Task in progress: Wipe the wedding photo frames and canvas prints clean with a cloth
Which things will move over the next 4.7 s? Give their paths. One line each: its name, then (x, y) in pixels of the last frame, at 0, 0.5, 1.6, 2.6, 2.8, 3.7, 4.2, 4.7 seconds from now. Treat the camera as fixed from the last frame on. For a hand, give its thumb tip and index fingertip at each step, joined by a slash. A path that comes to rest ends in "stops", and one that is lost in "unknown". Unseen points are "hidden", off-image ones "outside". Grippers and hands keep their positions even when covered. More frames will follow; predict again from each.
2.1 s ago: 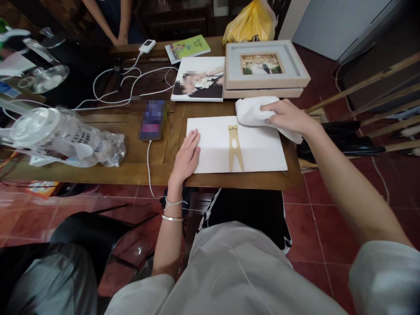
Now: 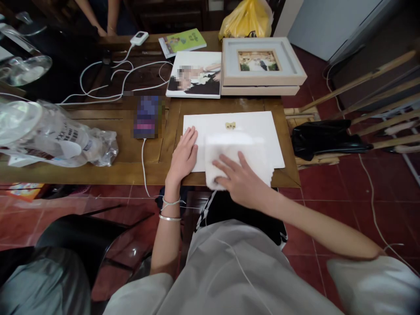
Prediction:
white cloth: (238, 159) (231, 123) (212, 150) (242, 109) (265, 120) (264, 120) (267, 139) (264, 127)
left hand: (197, 145)/(201, 129) (198, 144)/(201, 130) (177, 138)/(184, 119) (199, 146)/(201, 131) stops
right hand: (229, 180)/(213, 180) (226, 142)/(210, 138) (207, 172)/(196, 175) (238, 116)/(228, 116) (271, 139)/(261, 141) (270, 141)/(264, 141) (277, 159)/(268, 159) (267, 150)/(256, 149)

